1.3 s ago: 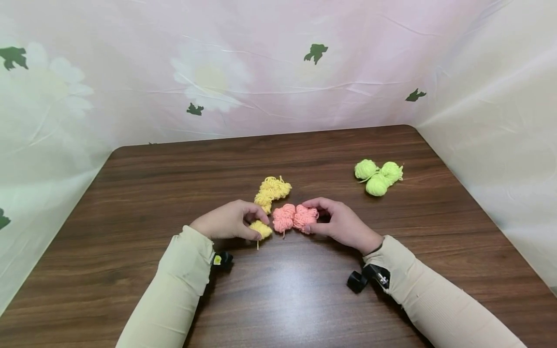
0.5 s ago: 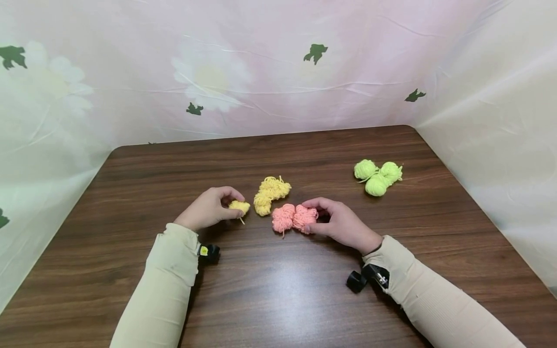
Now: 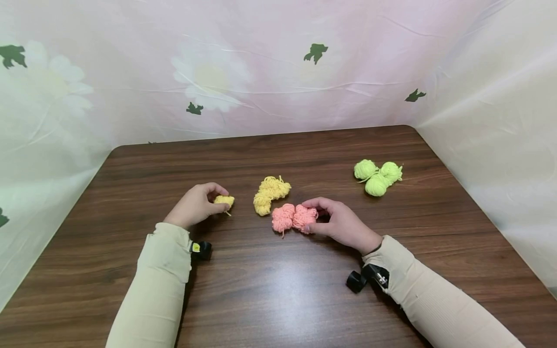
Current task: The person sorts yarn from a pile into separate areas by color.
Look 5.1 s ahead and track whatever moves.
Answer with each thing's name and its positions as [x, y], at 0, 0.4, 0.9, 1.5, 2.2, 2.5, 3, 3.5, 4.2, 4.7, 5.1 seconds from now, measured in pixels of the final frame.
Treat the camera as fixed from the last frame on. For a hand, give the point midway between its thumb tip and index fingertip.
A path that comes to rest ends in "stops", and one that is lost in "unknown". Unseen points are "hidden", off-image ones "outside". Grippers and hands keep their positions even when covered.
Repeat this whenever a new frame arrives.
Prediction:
small yellow yarn ball: [224, 202] [212, 200] [195, 197] [174, 194] stops
left hand: [229, 203] [217, 200] [199, 197] [177, 192] [173, 193] [175, 190] [186, 176] [227, 184] [260, 198] stops

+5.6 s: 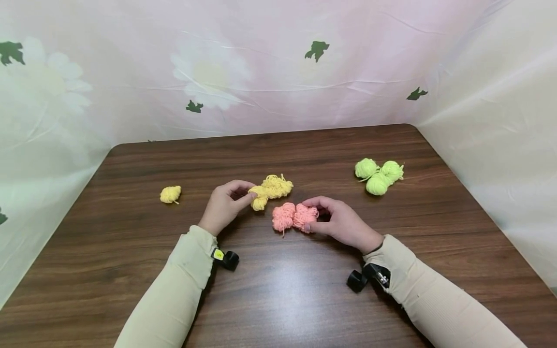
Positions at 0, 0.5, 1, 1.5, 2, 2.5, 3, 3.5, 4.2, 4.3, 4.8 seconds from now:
medium yellow yarn bundle: [259, 198] [240, 190] [224, 179] [195, 169] [174, 173] [174, 177] stops
left hand: [259, 192] [238, 184] [220, 175] [186, 167] [166, 172] [168, 180] [168, 181] [166, 180] [166, 178] [165, 177] [172, 164]

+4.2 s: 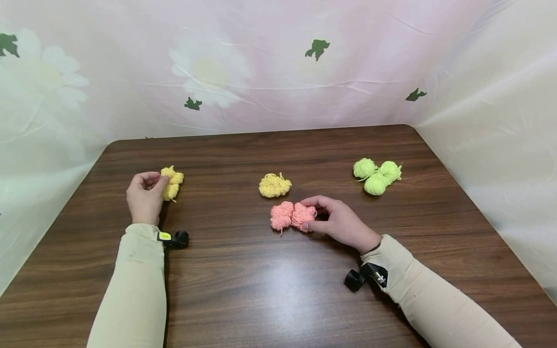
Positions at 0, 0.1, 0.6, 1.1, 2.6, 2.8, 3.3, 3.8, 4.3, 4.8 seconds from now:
large yellow yarn bundle: [274, 186] [274, 186] [274, 186] [274, 186] [274, 186] [274, 186] [274, 186] [274, 186] [268, 184] [253, 181]
left hand: [163, 175] [162, 174] [170, 162] [186, 160] [259, 188] [263, 188] [275, 186] [275, 188] [268, 188] [253, 185]

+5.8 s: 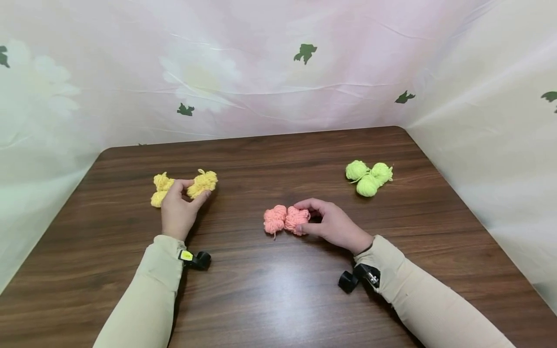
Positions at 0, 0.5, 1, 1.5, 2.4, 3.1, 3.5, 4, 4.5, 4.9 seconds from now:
large yellow yarn bundle: [202, 184] [176, 180] [174, 182] [172, 184] [174, 187] stops
left hand: [203, 188] [175, 183] [173, 184] [172, 186] [171, 186] [174, 189] [173, 190] [169, 185] [182, 176] [213, 183]

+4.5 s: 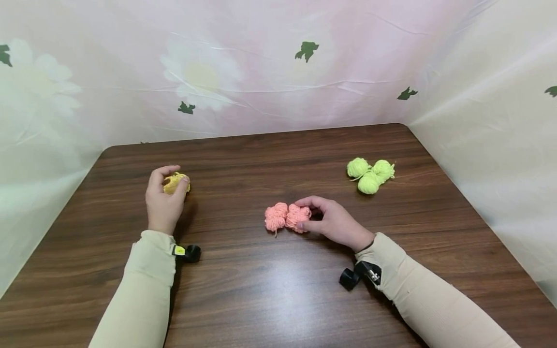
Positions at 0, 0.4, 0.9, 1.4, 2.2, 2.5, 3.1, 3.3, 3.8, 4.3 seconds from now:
pink yarn bundle: [298, 217] [298, 217] [298, 217] [298, 217] [297, 217] [297, 217] [298, 217] [299, 210] [297, 189] [287, 176]
left hand: [183, 174] [214, 181] [235, 192] [255, 204] [279, 217] stops

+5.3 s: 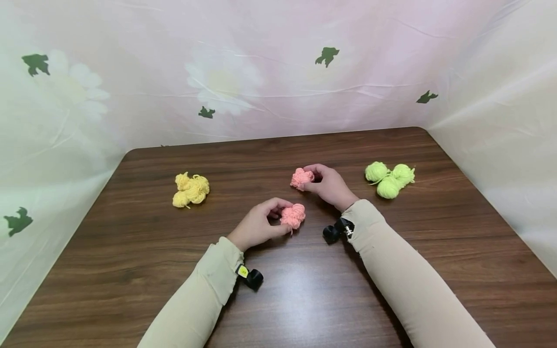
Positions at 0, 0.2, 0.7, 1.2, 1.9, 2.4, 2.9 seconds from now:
pink yarn bundle: [293, 216] [292, 213] [288, 202] [280, 184] [283, 179] stops
left hand: [296, 219] [295, 216] [289, 206] [283, 187] [286, 180] [288, 181] [279, 174]

